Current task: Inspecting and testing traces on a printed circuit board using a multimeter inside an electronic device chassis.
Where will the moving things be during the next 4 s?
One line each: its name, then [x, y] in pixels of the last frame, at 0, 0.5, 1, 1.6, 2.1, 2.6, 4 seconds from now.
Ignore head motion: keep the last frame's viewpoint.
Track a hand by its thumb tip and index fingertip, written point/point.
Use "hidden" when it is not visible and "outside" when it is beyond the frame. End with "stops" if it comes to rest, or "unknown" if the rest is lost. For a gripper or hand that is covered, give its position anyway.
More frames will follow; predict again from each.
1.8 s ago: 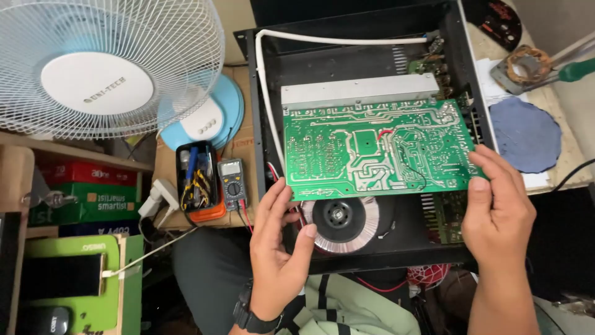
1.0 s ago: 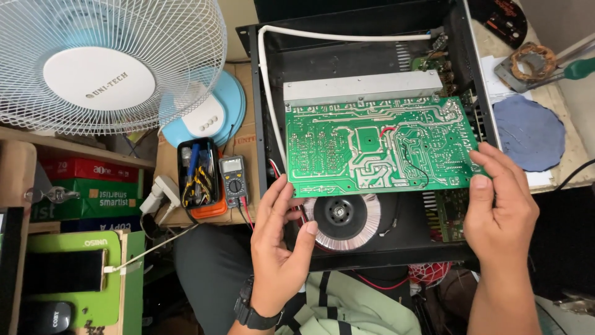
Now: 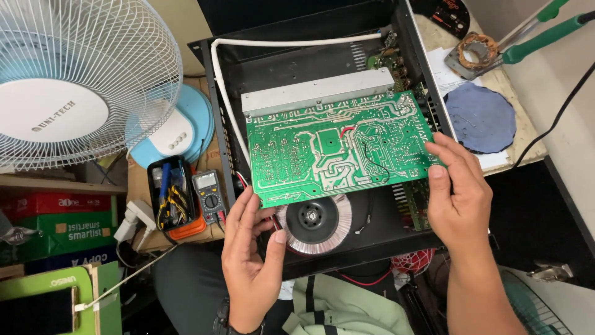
right hand: [436, 167]/[428, 146] [438, 165]/[427, 146] [437, 166]/[428, 145] [438, 167]/[428, 144] [434, 169]/[426, 145] [433, 170]/[425, 144] [420, 173]/[411, 150]

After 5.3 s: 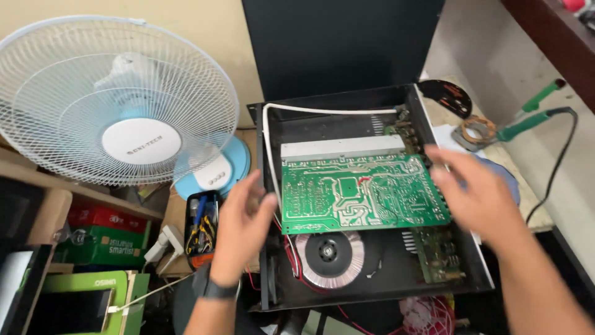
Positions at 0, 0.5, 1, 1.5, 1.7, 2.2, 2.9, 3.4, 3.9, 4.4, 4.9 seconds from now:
green circuit board with aluminium heatsink: [359, 188] [357, 187] [358, 185] [357, 183] [357, 183] [364, 207] [365, 238] [360, 232] [360, 225] [358, 227] [363, 223]
left hand: [274, 198]/[259, 169] [284, 159]/[279, 150] [288, 150]/[281, 139] [292, 155]/[291, 138] [291, 155]/[292, 135] [283, 173]/[287, 147] [287, 207]/[289, 180] [288, 202]/[288, 177] [292, 189]/[289, 167] [293, 188]/[289, 165] [286, 181]/[288, 163]
right hand: [439, 174]/[429, 151] [394, 147]/[388, 132] [392, 149]/[387, 133] [390, 147]/[383, 133] [392, 144]/[386, 129] [414, 158]/[403, 133] [413, 196]/[409, 168] [406, 193]/[399, 170] [403, 190]/[397, 167] [405, 189]/[399, 163] [405, 186]/[396, 167]

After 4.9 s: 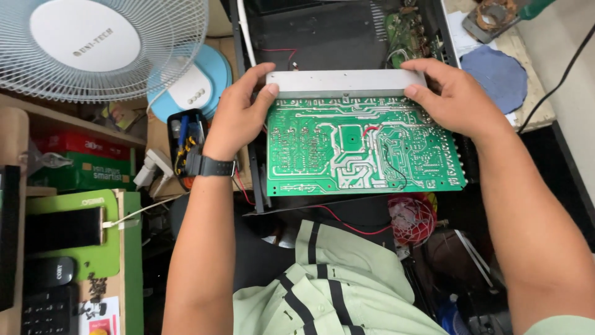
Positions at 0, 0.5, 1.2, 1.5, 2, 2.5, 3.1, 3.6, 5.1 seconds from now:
green circuit board with aluminium heatsink: [361, 136] [376, 130] [395, 140] [397, 149] [391, 158] [393, 158] [399, 147] stops
grey digital multimeter: [221, 148] [221, 148] [221, 148] [221, 148] [221, 148] [221, 148] [221, 148] [221, 148] [231, 183]
left hand: [273, 87]/[274, 67] [272, 88]/[271, 65] [282, 99]/[283, 76] [287, 112]/[287, 88] [284, 122]/[288, 98] [288, 135]/[284, 99] [234, 144]/[228, 123] [204, 191]/[204, 184] [216, 243]/[147, 232]
right hand: [411, 89]/[403, 68] [429, 74]/[420, 51] [441, 80]/[428, 60] [442, 92]/[432, 69] [439, 104]/[434, 76] [442, 110]/[435, 68] [291, 242]/[282, 212] [210, 252]/[200, 230] [208, 265]/[206, 230]

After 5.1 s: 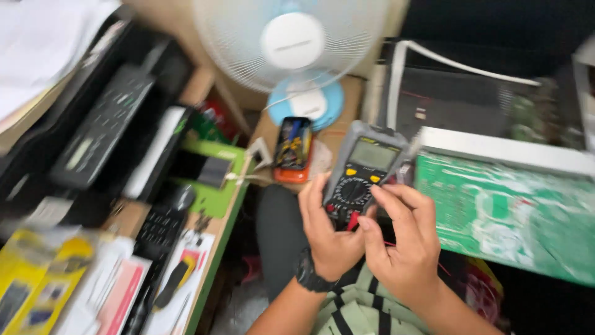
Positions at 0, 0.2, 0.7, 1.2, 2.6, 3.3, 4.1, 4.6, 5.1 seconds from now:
grey digital multimeter: [363, 175] [382, 171] [388, 146] [387, 143] [398, 142] [390, 141] stops
left hand: [371, 205]/[322, 176] [405, 215]/[355, 170] [370, 183]/[367, 134] [367, 175]/[365, 136] [357, 157]/[368, 131] [358, 159]/[366, 130] [364, 157]/[364, 127] [363, 152]/[365, 125] [366, 150]/[370, 125]
right hand: [367, 217]/[378, 189] [392, 207]/[410, 186] [399, 174]/[408, 161] [396, 173]/[403, 157] [429, 155]/[392, 161] [434, 157]/[416, 150] [404, 161]/[403, 153] [422, 146]/[410, 147] [423, 153]/[412, 148]

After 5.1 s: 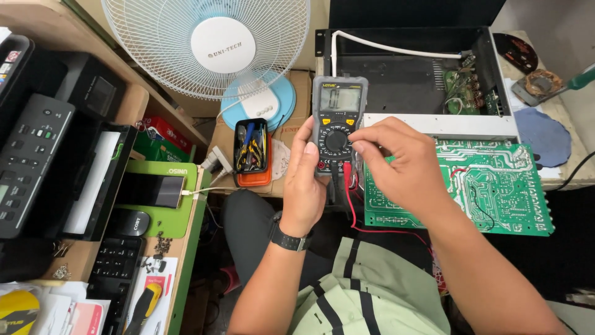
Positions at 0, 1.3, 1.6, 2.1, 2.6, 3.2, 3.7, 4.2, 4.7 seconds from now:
grey digital multimeter: [338, 127] [334, 123] [341, 124] [331, 122] [298, 65] [337, 32] [376, 44] [368, 53] [377, 47]
red test lead with probe: [372, 230] [372, 230] [372, 230] [372, 230] [348, 190] [438, 230] [491, 137] [469, 125] [467, 105]
black test lead with probe: [336, 189] hidden hidden hidden [352, 202] [438, 231] [472, 156] [442, 145] [445, 126]
left hand: [310, 145]/[312, 119] [313, 147]/[305, 119] [316, 146]/[310, 119] [312, 146]/[303, 119] [304, 91]/[299, 69] [339, 47]/[320, 32] [369, 57]/[362, 45] [357, 61]/[354, 51] [437, 81]/[455, 55]
right hand: [359, 141]/[348, 138] [351, 136]/[342, 146] [348, 137]/[346, 137] [338, 140]/[335, 134] [335, 227]/[333, 171] outside [483, 201]/[445, 179] [444, 161]/[415, 144] [435, 133]/[427, 154]

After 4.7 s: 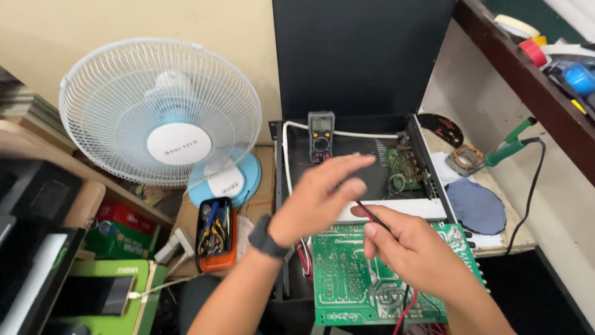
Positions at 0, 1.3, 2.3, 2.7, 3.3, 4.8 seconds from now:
red test lead with probe: [374, 221] [344, 238] [370, 272] [306, 192] [280, 209] [418, 292]
black test lead with probe: [377, 220] [341, 237] [363, 257] [322, 197] [293, 204] [290, 262]
left hand: [360, 184]/[372, 160] [323, 155]/[309, 174] [345, 209]/[323, 227] [231, 200]/[216, 197] [322, 225]/[323, 216] [311, 263]/[311, 254]
right hand: [368, 227]/[365, 248] [353, 286]/[335, 278] [398, 319]/[380, 312] [336, 203]/[314, 194] [314, 218]/[307, 207] [388, 277]/[388, 268]

